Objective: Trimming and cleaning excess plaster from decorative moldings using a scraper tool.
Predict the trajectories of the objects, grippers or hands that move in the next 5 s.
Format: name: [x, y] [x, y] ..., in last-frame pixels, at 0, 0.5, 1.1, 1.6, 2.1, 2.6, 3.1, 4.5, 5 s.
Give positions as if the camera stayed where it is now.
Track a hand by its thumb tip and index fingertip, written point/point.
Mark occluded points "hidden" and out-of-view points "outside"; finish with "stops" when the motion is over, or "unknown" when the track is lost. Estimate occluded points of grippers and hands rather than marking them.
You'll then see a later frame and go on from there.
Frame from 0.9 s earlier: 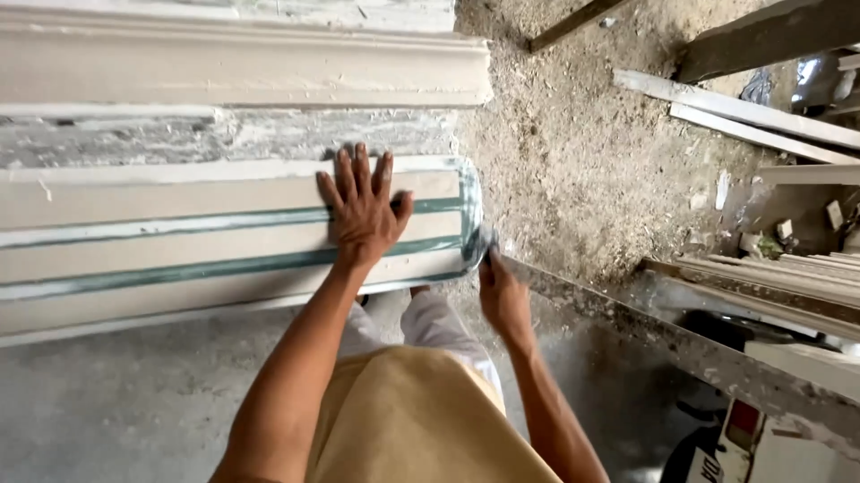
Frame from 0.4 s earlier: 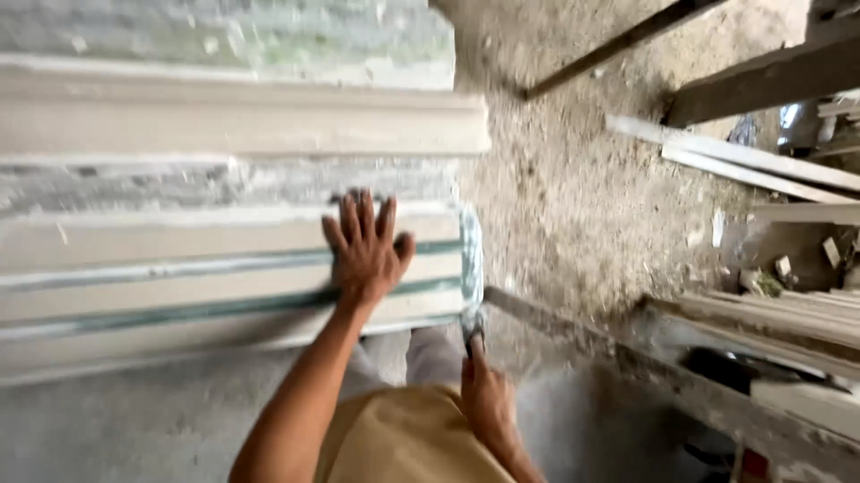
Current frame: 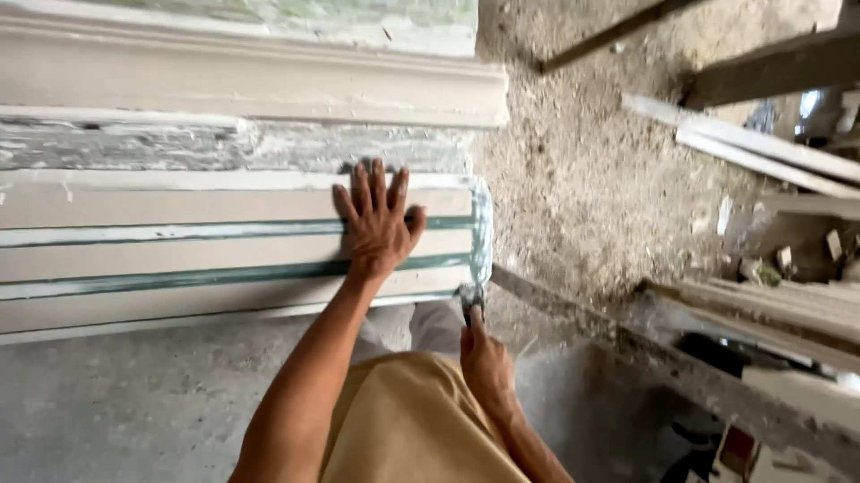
metal scraper with dark handle: [470, 303] [477, 323] [478, 203] [474, 252] [471, 289] [484, 256] [492, 268] [491, 322] [503, 304]
right hand: [465, 337]/[473, 311] [470, 334]/[474, 304] [476, 240]/[474, 221] [475, 234]/[471, 219] [472, 301]/[474, 283] [481, 284]/[480, 269] [479, 307]/[483, 287] [500, 339]/[493, 321] [514, 317]/[501, 299]

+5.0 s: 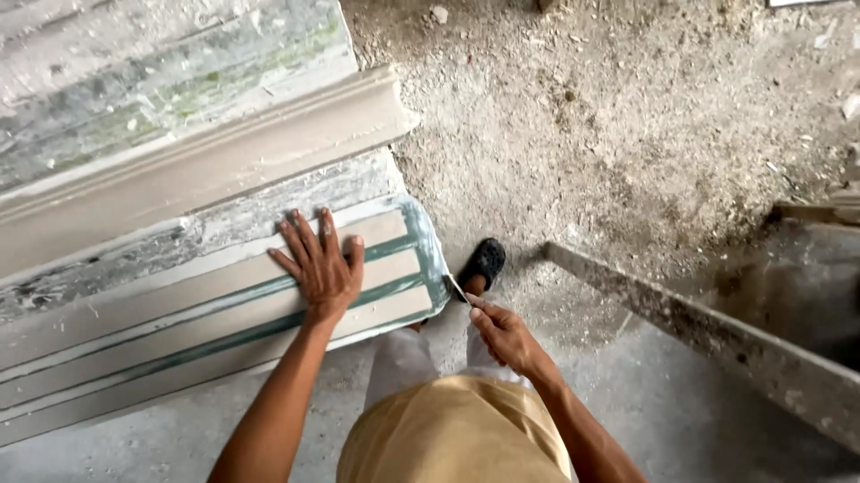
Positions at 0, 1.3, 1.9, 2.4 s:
metal scraper with dark handle: [464, 295] [429, 226] [386, 197] [496, 160]
left hand: [360, 239]/[327, 209] [389, 225]/[353, 207] [297, 255]/[256, 249] [260, 262]/[222, 253]
right hand: [473, 307]/[466, 289] [435, 237]/[442, 214] [408, 226]/[394, 199] [481, 172]/[479, 162]

